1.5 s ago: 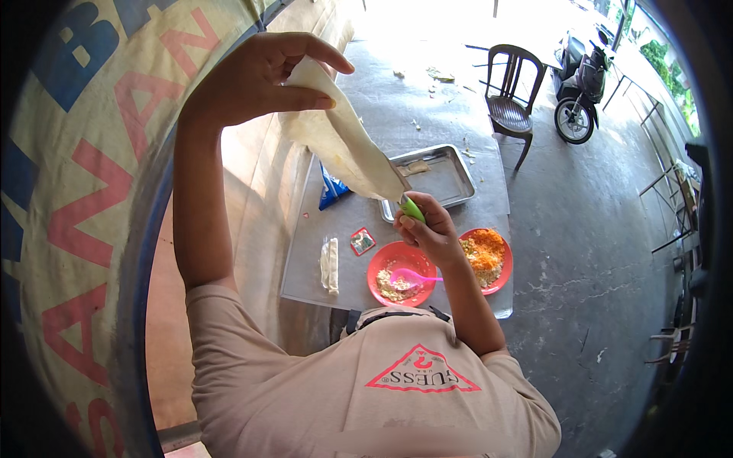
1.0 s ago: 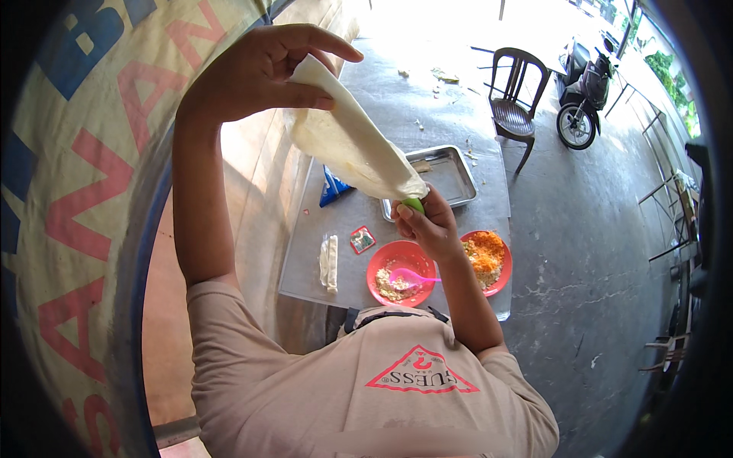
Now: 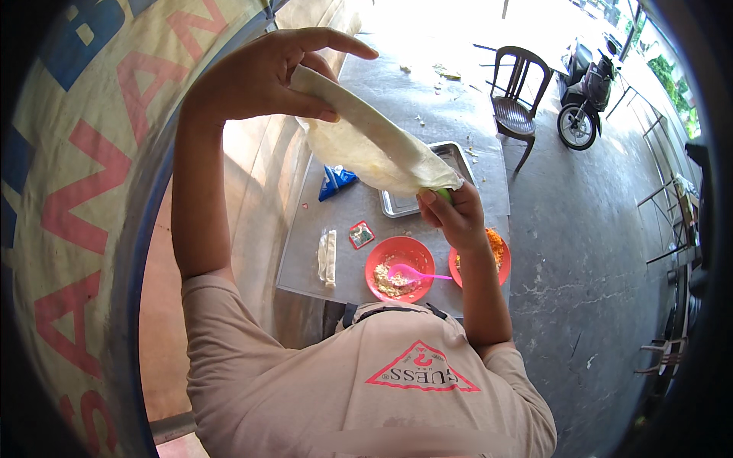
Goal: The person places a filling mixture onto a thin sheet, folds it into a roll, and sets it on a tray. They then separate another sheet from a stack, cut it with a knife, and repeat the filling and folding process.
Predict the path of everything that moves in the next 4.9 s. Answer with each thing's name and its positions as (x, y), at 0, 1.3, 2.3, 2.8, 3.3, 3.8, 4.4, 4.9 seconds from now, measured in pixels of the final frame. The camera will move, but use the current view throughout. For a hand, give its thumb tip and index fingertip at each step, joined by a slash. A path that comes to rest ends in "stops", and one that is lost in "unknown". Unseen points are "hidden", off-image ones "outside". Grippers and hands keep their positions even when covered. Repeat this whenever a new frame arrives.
green-handled knife: (441, 194) (439, 174) (439, 170) (427, 174) (420, 171) (422, 170) (423, 177) (421, 188)
thin white wrapper sheet: (372, 140) (374, 146) (379, 137) (373, 151) (368, 154) (370, 152) (387, 174) (379, 193)
left hand: (328, 120)/(367, 59) (355, 160)/(358, 123) (370, 139)/(362, 66) (345, 109)/(348, 97) (333, 104)/(337, 97) (330, 102)/(335, 96) (343, 151)/(362, 131) (352, 176)/(348, 165)
right hand: (423, 196)/(417, 182) (452, 201)/(446, 174) (450, 200)/(445, 176) (438, 204)/(432, 179) (435, 201)/(429, 174) (438, 200)/(432, 173) (442, 205)/(435, 182) (442, 213)/(434, 189)

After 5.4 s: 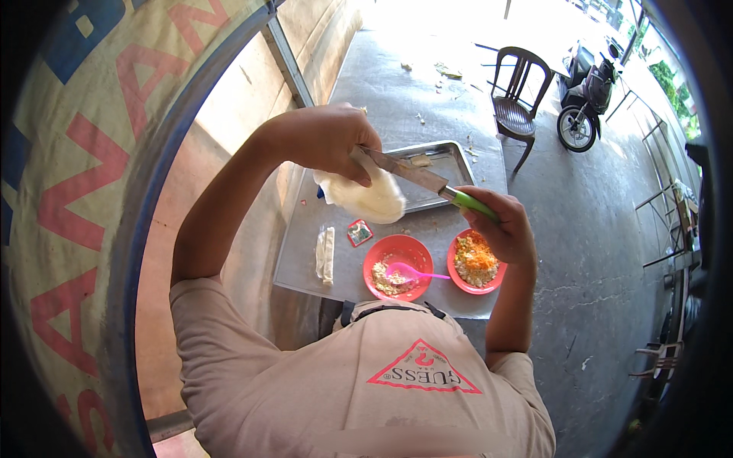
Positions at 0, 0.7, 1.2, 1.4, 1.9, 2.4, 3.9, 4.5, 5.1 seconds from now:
green-handled knife: (441, 188) (427, 186) (421, 186) (427, 182) (451, 154) (441, 221) (415, 215) (395, 164) (395, 164)
thin white wrapper sheet: (366, 192) (365, 181) (358, 181) (354, 183) (352, 179) (342, 188) (326, 231) (352, 212) (356, 221)
left hand: (364, 182)/(365, 165) (363, 167)/(364, 154) (360, 170)/(360, 156) (357, 171)/(355, 158) (356, 165)/(354, 155) (344, 169)/(344, 169) (325, 217)/(330, 217) (348, 204)/(353, 206) (350, 217)/(355, 213)
right hand: (465, 215)/(459, 192) (445, 217)/(440, 197) (443, 216)/(436, 198) (446, 213)/(439, 196) (466, 199)/(461, 181) (453, 235)/(457, 229) (428, 225)/(429, 222) (355, 236)/(360, 214) (366, 217)/(360, 220)

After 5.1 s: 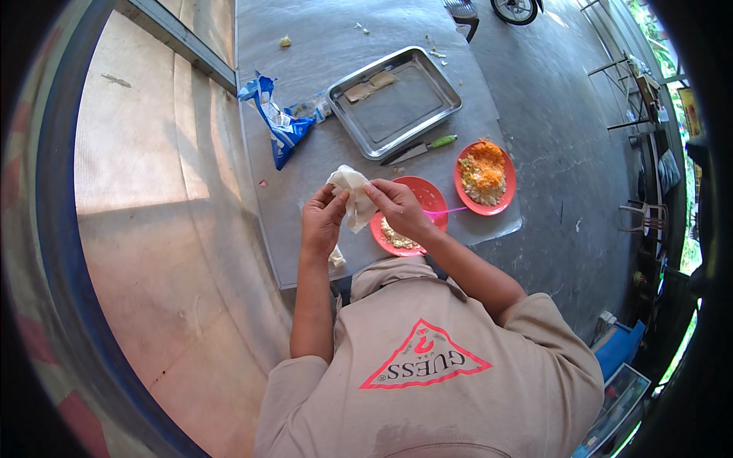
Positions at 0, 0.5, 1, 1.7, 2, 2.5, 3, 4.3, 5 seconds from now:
thin white wrapper sheet: (353, 194) (407, 158) (397, 130) (392, 119) (389, 128) (393, 129) (387, 129) (388, 124) (385, 123)
thin white wrapper sheet: hidden (346, 186) (338, 197) (331, 196) stops
pink plastic spoon: (435, 214) (435, 214) (435, 214) (435, 214) (435, 214) (435, 214) (435, 214) (435, 214) (419, 221)
left hand: (342, 191)/(343, 181) (336, 188)/(338, 177) (323, 194)/(300, 187) (372, 124)/(379, 126) (378, 135)/(375, 135) (374, 140)/(368, 132) (368, 146)/(367, 148) (369, 146)/(367, 145) (372, 230)/(370, 231)
right hand: (367, 187)/(356, 191) (427, 143)/(414, 140) (416, 115)/(401, 113) (408, 105)/(398, 107) (406, 123)/(406, 129) (415, 131)/(417, 133) (404, 139)/(408, 136) (408, 138)/(410, 135) (437, 223)/(440, 214)

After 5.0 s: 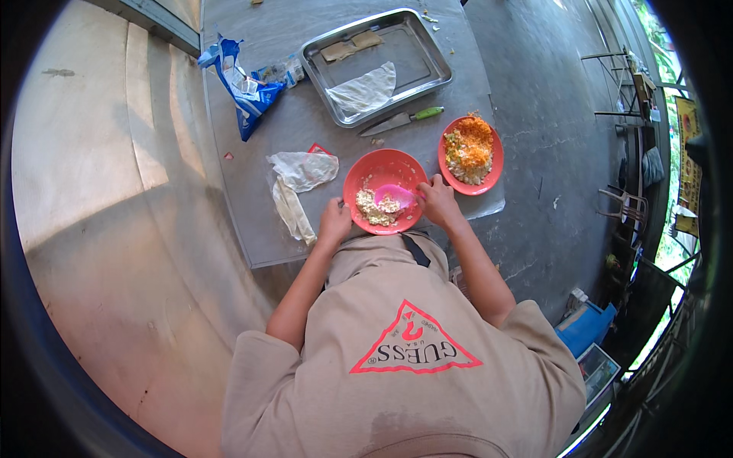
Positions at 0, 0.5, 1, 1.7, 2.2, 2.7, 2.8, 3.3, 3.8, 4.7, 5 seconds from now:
pink plastic spoon: (397, 197) (416, 183) (385, 198) (383, 198) (401, 183) (393, 191) (393, 197) (388, 176) (385, 190) (404, 181) (392, 188)
red bowl of pale filling: (386, 191) (387, 176) stops
left hand: (346, 203)/(344, 203) (350, 191)/(354, 190) (352, 191)/(354, 189) (353, 191)/(356, 188) (352, 192)/(356, 190) (352, 191)/(355, 189) (352, 191)/(355, 188) (352, 189)/(356, 187) (349, 186)/(354, 178) stops
right hand: (416, 198)/(419, 189) (431, 197)/(436, 197) (404, 214)/(405, 206) (403, 209)/(403, 203) (418, 198)/(419, 196) (413, 211)/(411, 202) (411, 208)/(410, 200) (412, 187)/(410, 182) (416, 188)/(400, 177) (421, 193)/(421, 184) (410, 205)/(411, 197)

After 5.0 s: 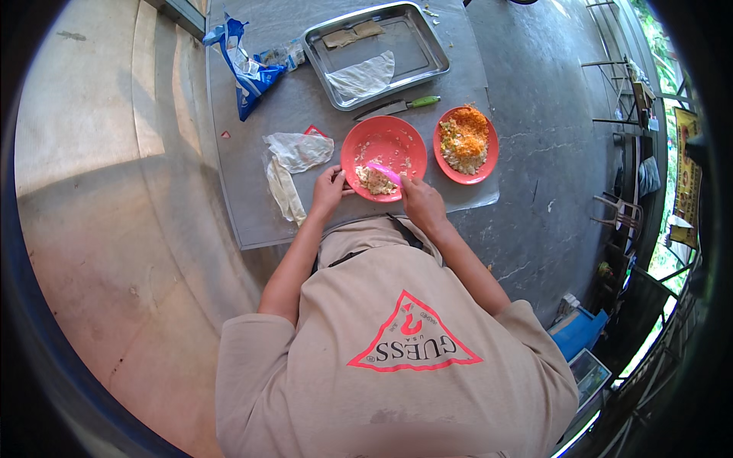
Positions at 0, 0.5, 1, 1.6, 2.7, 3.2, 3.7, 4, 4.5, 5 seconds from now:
pink plastic spoon: (386, 173) (386, 173) (390, 181) (397, 166) (396, 176) (400, 172) (406, 175) (410, 180) (376, 75) (379, 74)
left hand: (343, 170)/(348, 167) (346, 170)/(350, 167) (345, 170)/(350, 167) (345, 169)/(348, 167) (344, 169)/(347, 166) (344, 169)/(347, 166) (343, 168)/(343, 163) (339, 148)/(336, 139) (332, 109)/(332, 104) (361, 103)/(357, 95)
right hand: (404, 192)/(405, 184) (406, 193)/(403, 184) (409, 197)/(408, 189) (417, 185)/(416, 177) (420, 179)/(416, 173) (415, 180)/(416, 176) (419, 188)/(419, 189) (425, 192)/(422, 192) (390, 89)/(392, 91) (399, 80)/(401, 79)

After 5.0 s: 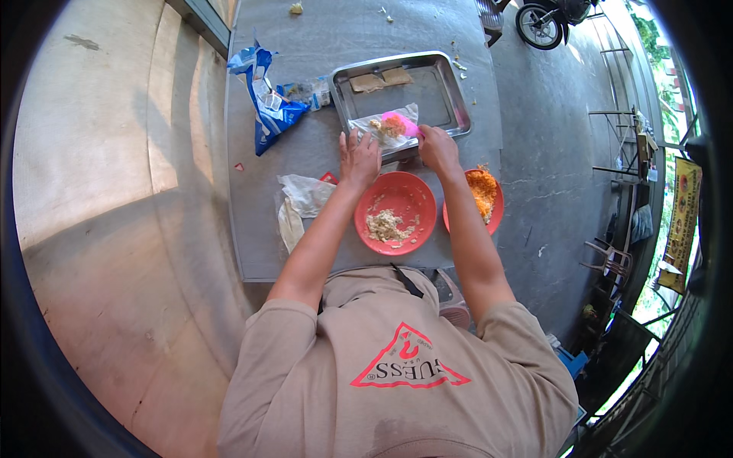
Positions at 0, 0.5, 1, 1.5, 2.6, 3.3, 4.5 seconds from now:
pink plastic spoon: (400, 125) (394, 130) (400, 125) (407, 120) hidden (406, 125) (423, 112)
left hand: (378, 152)/(375, 143) (384, 157)/(376, 147) (387, 157)/(377, 142) (386, 163)/(376, 146) (382, 168)/(375, 153) stops

